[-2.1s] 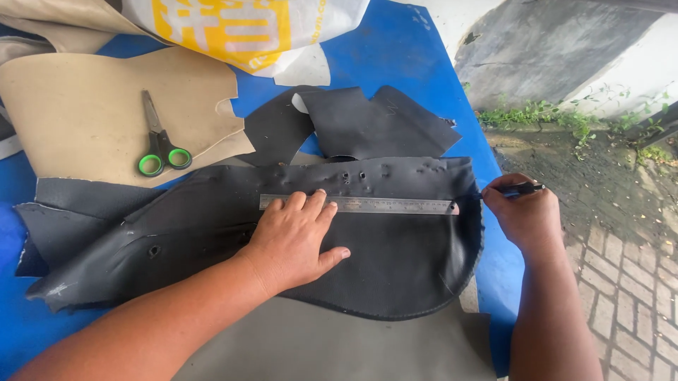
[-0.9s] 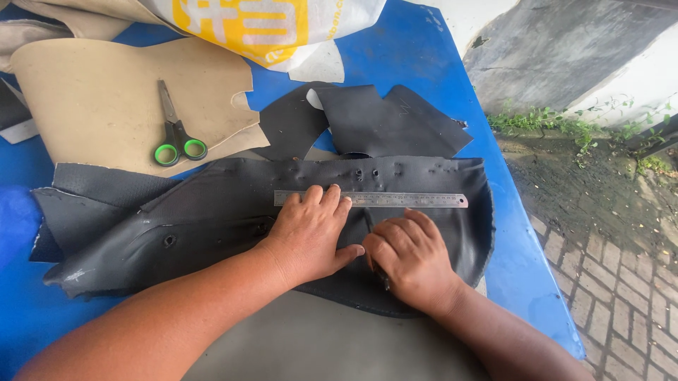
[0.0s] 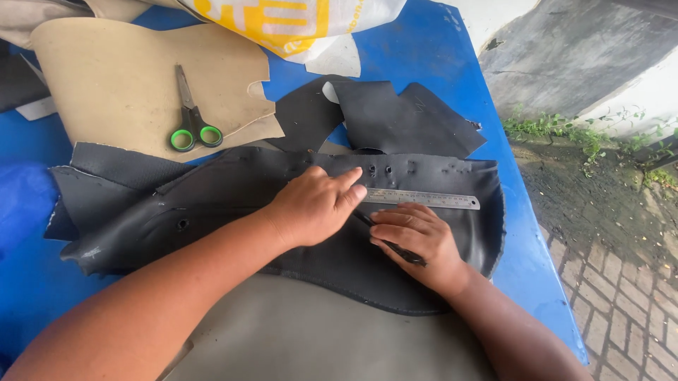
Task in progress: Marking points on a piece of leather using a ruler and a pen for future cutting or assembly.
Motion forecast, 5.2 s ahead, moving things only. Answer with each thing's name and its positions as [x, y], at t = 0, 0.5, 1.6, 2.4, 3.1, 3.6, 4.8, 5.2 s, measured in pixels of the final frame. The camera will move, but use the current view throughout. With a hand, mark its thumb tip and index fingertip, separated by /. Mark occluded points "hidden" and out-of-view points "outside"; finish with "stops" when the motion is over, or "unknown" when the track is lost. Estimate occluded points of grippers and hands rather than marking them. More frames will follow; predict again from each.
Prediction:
black pen: [390, 241] [458, 208] [532, 190] [474, 212] [482, 204] [539, 192] [352, 162] [422, 166]
left hand: [359, 189]/[356, 172] [349, 168]/[351, 167] [371, 243]/[358, 194] [373, 236]/[356, 199] [371, 235]/[352, 197] [368, 237]/[354, 191] [377, 269]/[355, 209] [376, 269]/[355, 210]
right hand: [372, 239]/[371, 234] [440, 204]/[443, 202] [507, 190]/[506, 193] [460, 210]/[461, 205] [468, 207]/[469, 199] [518, 197]/[520, 194] [331, 169]/[332, 161] [401, 173]/[402, 167]

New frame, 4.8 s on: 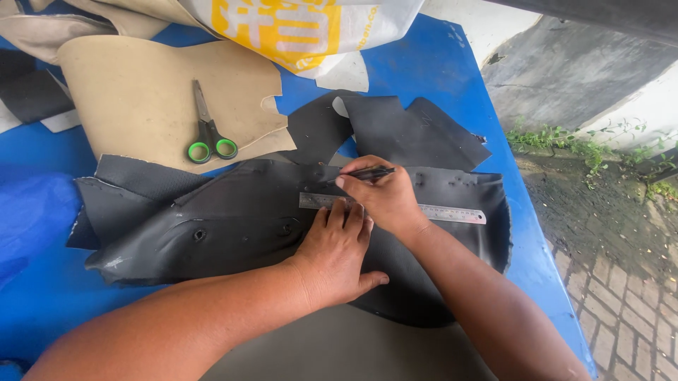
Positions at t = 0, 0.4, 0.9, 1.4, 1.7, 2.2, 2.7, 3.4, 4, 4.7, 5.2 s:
black pen: [362, 174] [430, 178] [521, 203] [521, 207] [517, 209] [424, 236] [457, 221] [545, 206] [482, 195] [373, 177] [508, 199]
left hand: [386, 279]/[365, 219] [385, 279]/[365, 220] [384, 273]/[360, 224] [382, 263]/[365, 210] [382, 263]/[364, 209] [386, 247]/[372, 198] [367, 252]/[367, 217] [370, 250]/[367, 213] [380, 261]/[368, 217] [380, 275]/[370, 223] [381, 262]/[369, 216]
right hand: [342, 181]/[343, 172] [409, 185]/[410, 179] [511, 201]/[511, 199] [512, 210]/[511, 207] [499, 215]/[503, 213] [408, 236]/[410, 231] [441, 229]/[443, 220] [521, 206]/[523, 204] [465, 195]/[477, 187] [356, 183]/[361, 174] [493, 198]/[497, 192]

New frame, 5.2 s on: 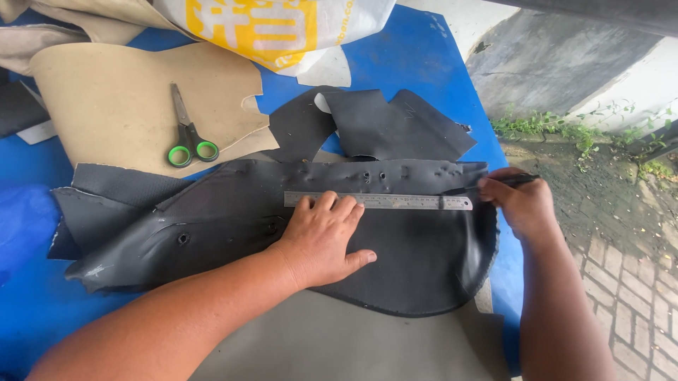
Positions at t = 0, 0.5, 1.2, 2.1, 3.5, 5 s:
black pen: [493, 185] [521, 193] [466, 204] [527, 200] [334, 167] [519, 192]
left hand: [368, 256]/[355, 210] [371, 256]/[356, 205] [367, 254]/[362, 202] [368, 259]/[367, 196] [372, 273]/[357, 221] [367, 256]/[352, 208]
right hand: [478, 185]/[482, 180] [505, 191]/[507, 193] [453, 207]/[454, 198] [502, 206]/[506, 203] [317, 174]/[317, 166] [505, 193]/[505, 193]

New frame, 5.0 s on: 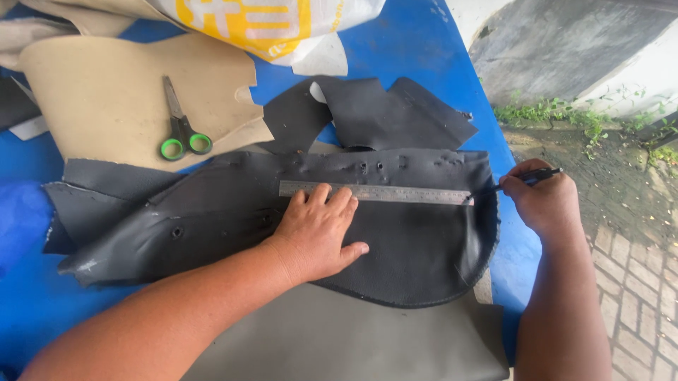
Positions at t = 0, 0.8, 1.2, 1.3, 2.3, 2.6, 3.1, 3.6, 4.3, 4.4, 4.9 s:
black pen: [521, 181] [475, 189] [416, 210] [412, 206] [479, 193] [516, 189] [535, 177] [337, 153] [480, 167] [500, 170] [520, 171]
left hand: [365, 248]/[350, 200] [364, 248]/[353, 199] [362, 250]/[362, 184] [362, 251]/[361, 182] [363, 250]/[356, 203] [363, 251]/[354, 197] stops
right hand: [507, 182]/[507, 182] [468, 192]/[472, 189] [404, 205]/[405, 203] [398, 205]/[401, 200] [468, 200]/[470, 190] [498, 196]/[499, 189] [509, 182]/[514, 173] [319, 165]/[326, 151] [474, 168]/[472, 159] [489, 167]/[491, 165] [504, 171]/[506, 170]

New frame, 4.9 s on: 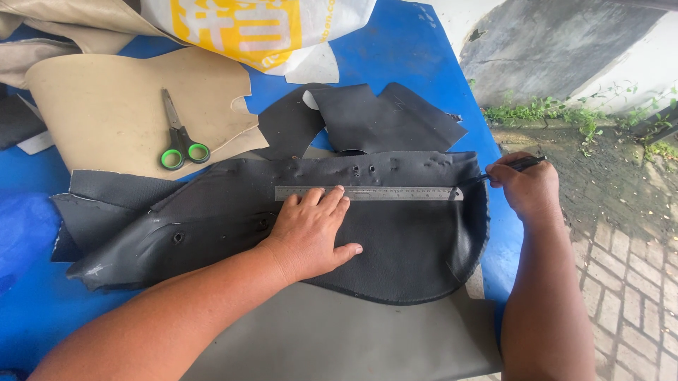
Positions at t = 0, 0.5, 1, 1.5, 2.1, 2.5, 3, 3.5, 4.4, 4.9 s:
black pen: [506, 169] [504, 176] [453, 182] [458, 186] [517, 167] [385, 166] [323, 168] [489, 175] [496, 188] [396, 200]
left hand: [358, 249]/[344, 199] [358, 247]/[344, 199] [356, 248]/[344, 203] [354, 247]/[343, 202] [358, 249]/[345, 199] [358, 249]/[344, 205] [357, 249]/[344, 204] [358, 249]/[342, 204] [357, 250]/[342, 203] [356, 248]/[349, 186]
right hand: [491, 170]/[493, 169] [492, 175]/[491, 177] [440, 182]/[437, 176] [445, 189]/[445, 180] [501, 164]/[503, 163] [370, 170]/[367, 158] [323, 168]/[316, 164] [490, 173]/[481, 171] [493, 186]/[486, 189] [389, 201]/[381, 191]

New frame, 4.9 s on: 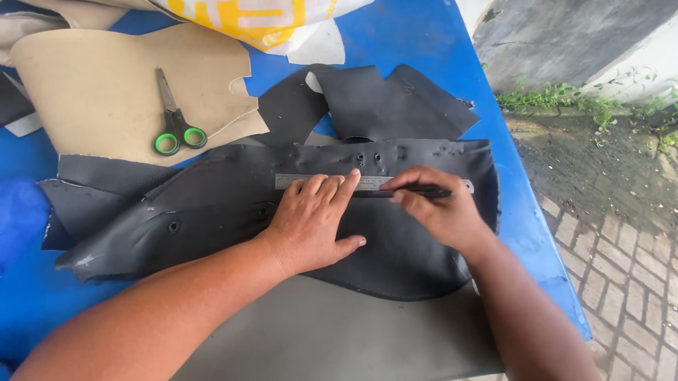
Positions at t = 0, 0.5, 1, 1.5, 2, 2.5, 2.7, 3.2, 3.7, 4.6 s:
black pen: [403, 193] [472, 181] [532, 174] [427, 157] [327, 136] [316, 143] [350, 141] [508, 160] [522, 169] [393, 227]
left hand: [359, 241]/[353, 176] [361, 240]/[355, 196] [361, 241]/[352, 192] [367, 256]/[348, 200] [365, 257]/[349, 199] [364, 257]/[348, 199] [364, 256]/[348, 201] [363, 244]/[345, 189] [363, 242]/[345, 185] [359, 243]/[345, 191]
right hand: [395, 193]/[387, 182] [470, 183]/[460, 181] [526, 178]/[519, 170] [413, 165]/[421, 149] [314, 136]/[322, 126] [304, 145]/[306, 139] [341, 140]/[341, 134] [500, 159]/[499, 155] [516, 170]/[509, 166] [390, 214]/[385, 209]

